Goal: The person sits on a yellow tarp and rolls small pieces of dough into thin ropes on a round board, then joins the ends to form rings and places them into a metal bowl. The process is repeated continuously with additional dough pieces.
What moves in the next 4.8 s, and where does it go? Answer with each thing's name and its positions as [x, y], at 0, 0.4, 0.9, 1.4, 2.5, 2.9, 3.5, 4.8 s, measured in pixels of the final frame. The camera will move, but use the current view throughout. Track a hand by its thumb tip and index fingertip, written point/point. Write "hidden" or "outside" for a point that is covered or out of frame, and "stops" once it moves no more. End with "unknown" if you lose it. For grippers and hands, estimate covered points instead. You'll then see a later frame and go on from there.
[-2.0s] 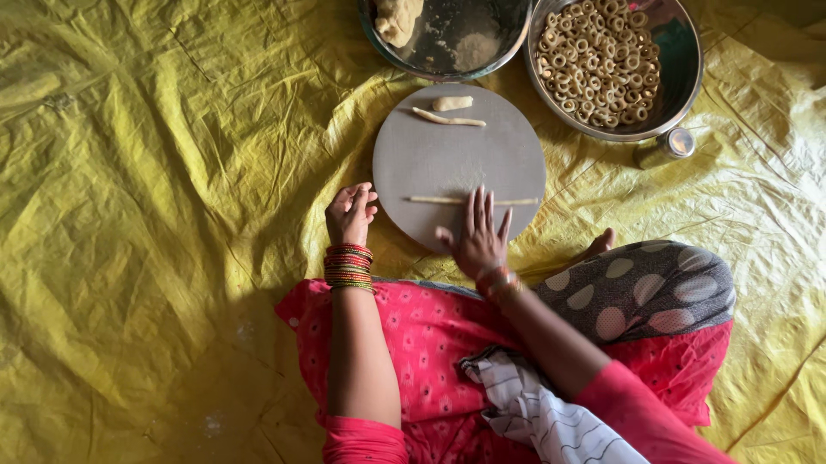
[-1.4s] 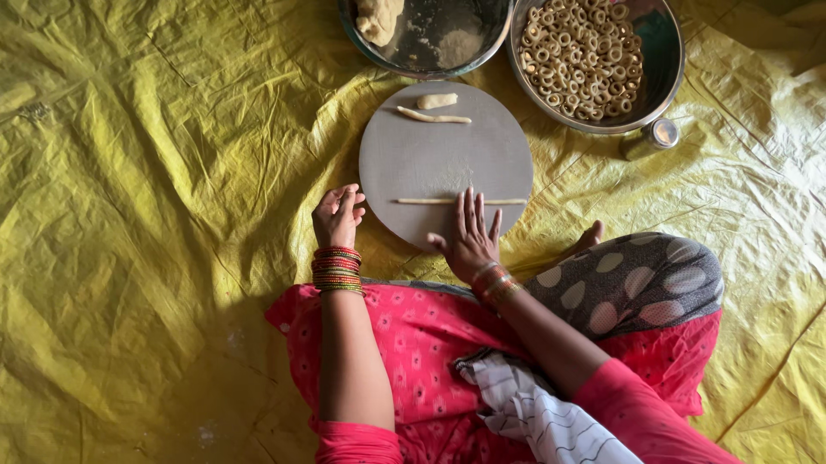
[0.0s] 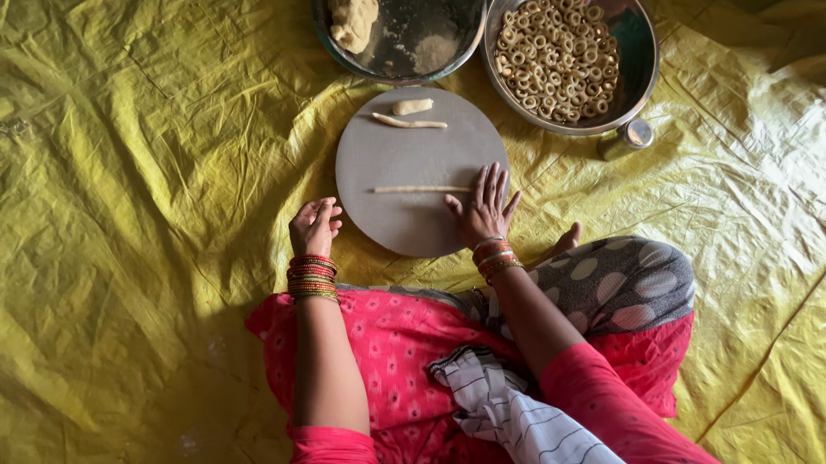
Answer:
long thin dough rope: [440, 188] [439, 190] [436, 193] [437, 178] [420, 169] [419, 198] [418, 207] [428, 212]
right hand: [447, 201]/[487, 170] [446, 207]/[486, 175] [439, 213]/[480, 181] [472, 186]/[513, 165] [344, 208]/[364, 161] [352, 234]/[376, 183] [347, 257]/[365, 201] [370, 254]/[395, 200]

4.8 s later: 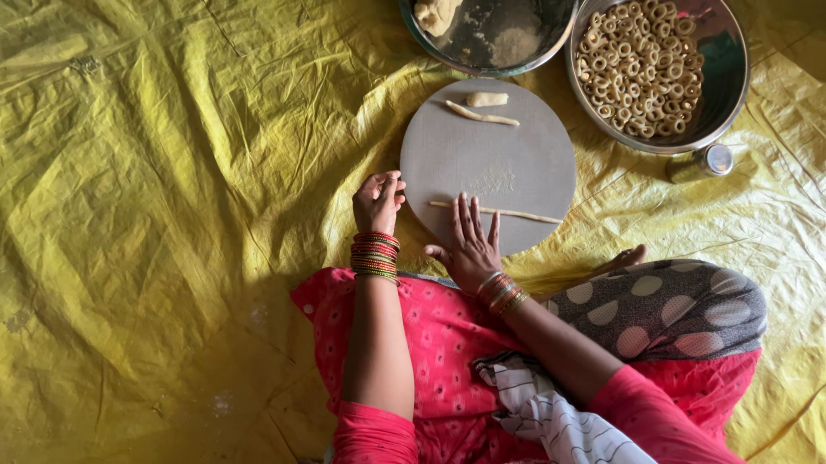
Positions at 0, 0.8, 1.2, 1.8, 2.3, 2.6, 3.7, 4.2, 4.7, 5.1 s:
long thin dough rope: [494, 211] [502, 187] [496, 212] [501, 207] [504, 167] [507, 171] [489, 220] [491, 219] [501, 185] [500, 196]
right hand: [427, 244]/[460, 193] [435, 185]/[473, 146] [437, 244]/[471, 198] [446, 233]/[486, 192] [452, 116]/[498, 71] [433, 142]/[475, 99] [412, 208]/[445, 158] [403, 215]/[431, 157] [436, 114]/[470, 60] [430, 179]/[454, 119]

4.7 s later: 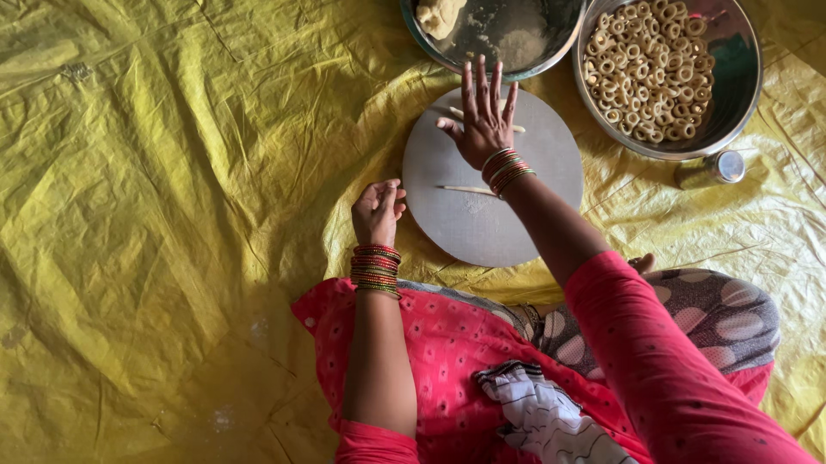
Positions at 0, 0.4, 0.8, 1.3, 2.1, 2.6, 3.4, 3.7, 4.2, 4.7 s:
long thin dough rope: [502, 193] [501, 205] [505, 194] [510, 194] [511, 193] [517, 217] [512, 196] [515, 179] [511, 185] [509, 199]
right hand: [433, 123]/[467, 66] [429, 189]/[452, 127] [436, 153]/[464, 100] [439, 151]/[469, 93] [454, 153]/[486, 104] [440, 219]/[460, 161] [479, 177]/[506, 124] [491, 139]/[525, 91] [487, 154]/[519, 105] [479, 184]/[503, 131]

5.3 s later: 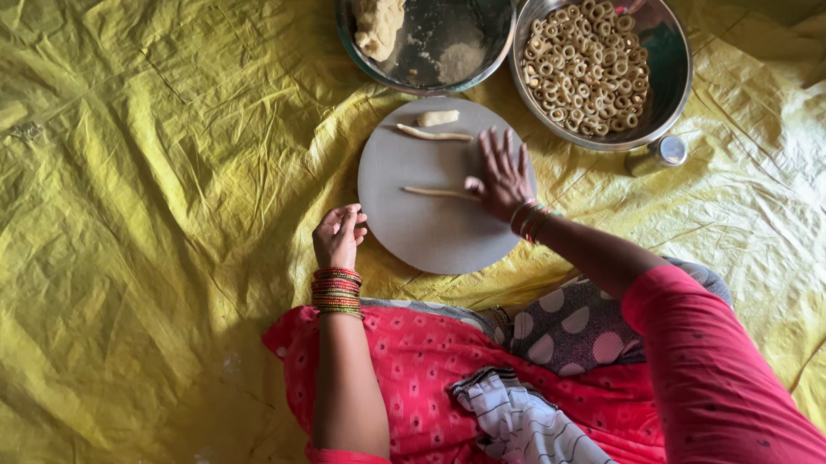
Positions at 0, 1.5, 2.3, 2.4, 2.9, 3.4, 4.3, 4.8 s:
long thin dough rope: [471, 196] [470, 179] [469, 168] [470, 171] [472, 178] [448, 185] [438, 183] [432, 177]
left hand: [351, 209]/[358, 208] [350, 209]/[356, 209] [386, 197]/[380, 190] [401, 189]/[394, 173] [412, 175]/[411, 176] [380, 191]/[374, 183] [314, 197]/[314, 192] [316, 195]/[317, 191]
right hand: [462, 182]/[483, 133] [472, 137]/[501, 94] [515, 198]/[528, 149] [515, 201]/[528, 146] [522, 186]/[531, 146] [515, 182]/[522, 165] [454, 142]/[468, 87] [452, 147]/[470, 94]

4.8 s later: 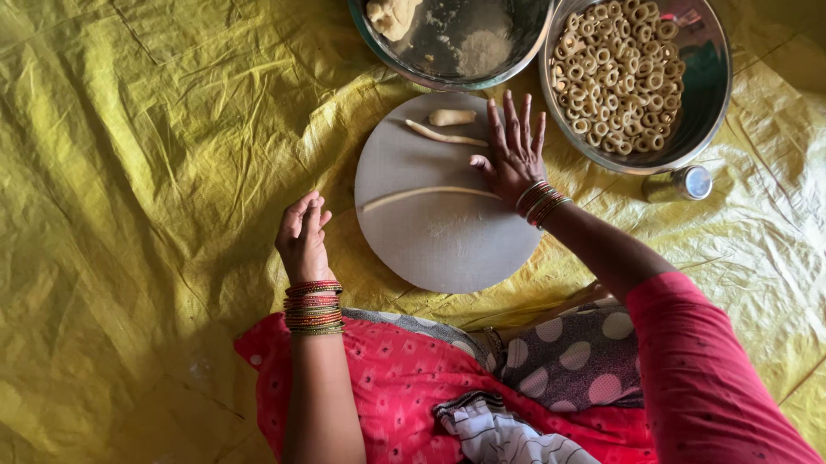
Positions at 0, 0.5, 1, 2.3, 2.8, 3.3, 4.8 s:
long thin dough rope: [441, 189] [444, 196] [449, 197] [456, 208] [481, 250] [547, 264] [557, 282]
left hand: [313, 201]/[315, 194] [308, 203]/[308, 198] [315, 202]/[318, 198] [406, 237]/[402, 225] [463, 243]/[461, 225] [511, 268]/[495, 225] [538, 252]/[531, 221]
right hand: [467, 159]/[493, 104] [467, 172]/[494, 118] [480, 160]/[514, 112] [498, 209]/[502, 185] [460, 265]/[456, 234] [528, 257]/[513, 236] [552, 262]/[523, 249]

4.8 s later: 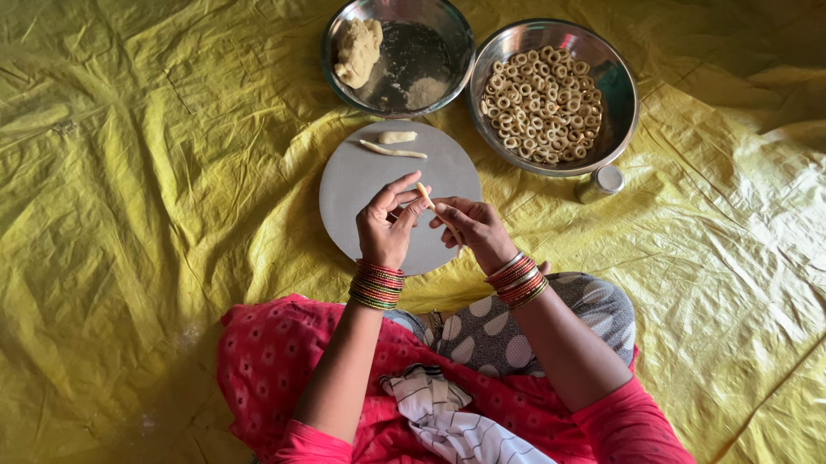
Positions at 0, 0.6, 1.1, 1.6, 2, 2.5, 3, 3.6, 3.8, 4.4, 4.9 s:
long thin dough rope: [448, 224] [455, 229] [457, 227] [454, 228] [454, 210] [430, 219] [424, 213] stops
small dough ring: hidden hidden hidden hidden [417, 201] [419, 205] [428, 211] [429, 209] [430, 205] [427, 208] [431, 217]
left hand: [425, 198]/[419, 174] [427, 201]/[426, 180] [425, 204]/[437, 178] [413, 205]/[430, 177] [413, 203]/[394, 179] [418, 209]/[406, 182] [420, 214]/[409, 182] [410, 207]/[407, 184] [414, 207]/[411, 188] [416, 206]/[408, 187] [421, 215]/[408, 195]
right hand: [442, 208]/[431, 206] [444, 205]/[434, 208] [445, 204]/[436, 211] [442, 214]/[435, 214] [461, 175]/[451, 179] [447, 183]/[439, 182] [442, 203]/[426, 203] [440, 204]/[430, 199] [442, 201]/[433, 195] [437, 205]/[430, 200] [439, 216]/[434, 213]

